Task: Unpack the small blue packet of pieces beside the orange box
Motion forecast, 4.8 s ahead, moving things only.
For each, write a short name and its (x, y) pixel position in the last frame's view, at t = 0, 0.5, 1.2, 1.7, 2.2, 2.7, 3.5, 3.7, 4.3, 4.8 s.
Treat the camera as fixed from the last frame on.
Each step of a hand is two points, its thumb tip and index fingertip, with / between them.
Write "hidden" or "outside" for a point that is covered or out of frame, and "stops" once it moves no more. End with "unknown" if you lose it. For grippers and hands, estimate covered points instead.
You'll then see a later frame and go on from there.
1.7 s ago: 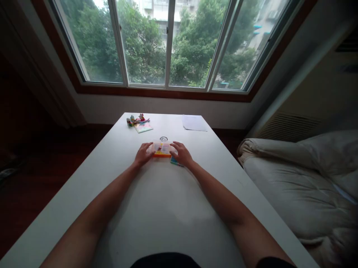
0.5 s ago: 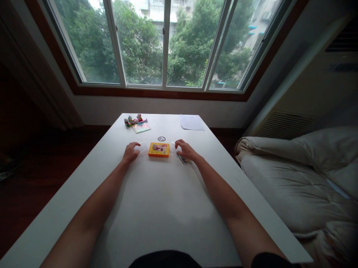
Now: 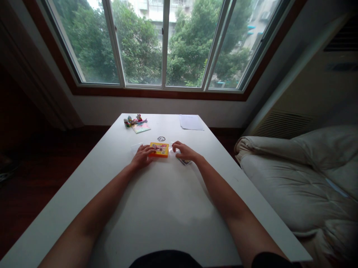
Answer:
orange hinged plastic box: (159, 150) (159, 150) (158, 150) (157, 150) (158, 145) (157, 147) (156, 143) stops
clear hinged plastic case: (138, 147) (138, 147) (138, 147) (138, 147) (138, 147) (134, 147) (140, 145) (142, 146) (148, 148) (153, 147)
left hand: (152, 158)/(157, 152) (152, 158)/(156, 150) (150, 155)/(152, 149) (150, 154)/(153, 149) (141, 150)/(139, 143) (135, 151)/(131, 142) (143, 148)/(139, 140) (143, 147)/(139, 139) (153, 152)/(149, 141) (153, 155)/(150, 140)
right hand: (178, 155)/(174, 153) (178, 151)/(174, 149) (165, 157)/(163, 147) (162, 155)/(161, 148) (169, 135)/(169, 132) (159, 156)/(159, 154) (158, 151)/(157, 152) (157, 151)/(157, 150) (156, 151)/(154, 148) (161, 146)/(158, 143)

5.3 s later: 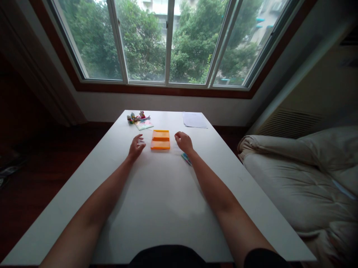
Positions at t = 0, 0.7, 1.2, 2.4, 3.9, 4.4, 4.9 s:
small clear hinged plastic case: (179, 138) (179, 138) (177, 140) (178, 143) (164, 147) (159, 144) (174, 137)
left hand: (145, 144)/(143, 136) (138, 145)/(138, 141) (148, 147)/(149, 144) (157, 152)/(160, 150) (159, 152)/(162, 144) (155, 147)/(156, 139) (147, 146)/(148, 140)
right hand: (177, 137)/(175, 137) (183, 151)/(181, 144) (175, 144)/(177, 138) (178, 146)/(179, 141) (172, 145)/(170, 144) (160, 153)/(158, 149) (175, 144)/(174, 144)

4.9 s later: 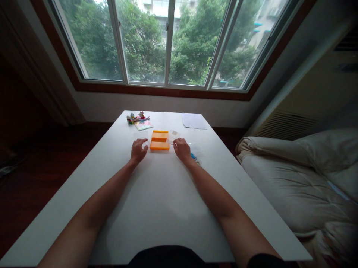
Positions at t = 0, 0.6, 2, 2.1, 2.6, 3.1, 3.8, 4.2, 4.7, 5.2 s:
left hand: (147, 146)/(148, 140) (146, 149)/(148, 143) (147, 147)/(149, 146) (146, 147)/(149, 146) (146, 148)/(149, 147) (145, 147)/(149, 143) (144, 147)/(146, 143) (145, 147)/(147, 144) (149, 148)/(152, 144) (154, 150)/(158, 146)
right hand: (175, 144)/(174, 144) (176, 148)/(176, 148) (167, 147)/(165, 147) (167, 147)/(165, 148) (170, 149)/(166, 144) (170, 148)/(168, 147) (184, 138)/(182, 138) (193, 146)/(191, 143) (194, 147)/(193, 141) (193, 143)/(195, 139)

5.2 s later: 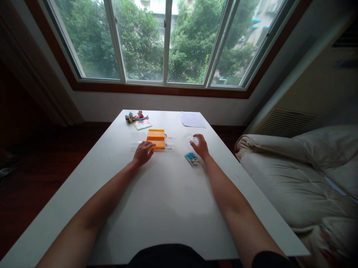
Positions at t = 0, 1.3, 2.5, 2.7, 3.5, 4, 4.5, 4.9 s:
clear hinged plastic case: (192, 141) (164, 151) (180, 135) (187, 137) (183, 140) stops
left hand: (153, 149)/(157, 146) (163, 157)/(162, 145) (152, 146)/(153, 139) (143, 144)/(143, 140) (146, 147)/(146, 143) stops
right hand: (192, 142)/(194, 137) (170, 150)/(167, 150) (181, 143)/(179, 143) (189, 143)/(187, 143) (178, 150)/(178, 145) (174, 152)/(173, 147) stops

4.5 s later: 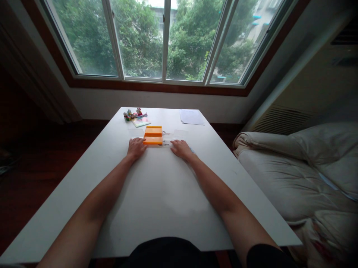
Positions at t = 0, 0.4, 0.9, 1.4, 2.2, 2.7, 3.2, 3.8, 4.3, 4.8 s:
small clear packet of blue and colored pieces: (190, 156) (190, 156) (190, 156) (190, 156) hidden hidden hidden (177, 153) (146, 153) (149, 154)
left hand: (146, 145)/(147, 140) (145, 145)/(145, 139) (145, 145)/(146, 141) (144, 145)/(146, 142) (143, 145)/(144, 142) (144, 145)/(144, 142) (143, 145)/(143, 139) (145, 144)/(148, 137) (157, 159)/(160, 146) (157, 159)/(160, 147)
right hand: (172, 149)/(171, 142) (172, 148)/(171, 141) (176, 144)/(176, 143) (175, 144)/(174, 143) (171, 144)/(171, 144) (170, 144)/(170, 141) (170, 143)/(170, 139) (183, 157)/(186, 152) (163, 159)/(161, 153) (160, 158)/(159, 153)

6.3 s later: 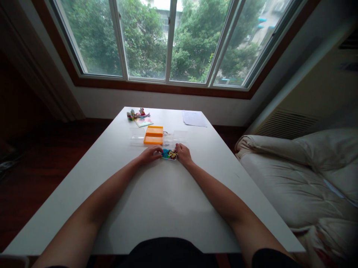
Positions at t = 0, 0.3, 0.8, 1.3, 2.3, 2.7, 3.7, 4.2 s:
small clear packet of blue and colored pieces: (169, 154) (169, 151) (171, 150) (168, 148) (164, 150) (160, 150) (166, 145) (170, 141)
left hand: (162, 156)/(163, 154) (162, 155)/(161, 152) (167, 156)/(164, 146) (166, 160)/(165, 146) (167, 160)/(167, 149) (167, 159)/(167, 152) (166, 159)/(166, 149) (167, 159)/(167, 148)
right hand: (177, 144)/(176, 150) (175, 143)/(174, 149) (176, 142)/(176, 149) (171, 143)/(171, 146) (168, 146)/(169, 147) (166, 151)/(167, 149) (172, 147)/(171, 144) (177, 143)/(176, 141)

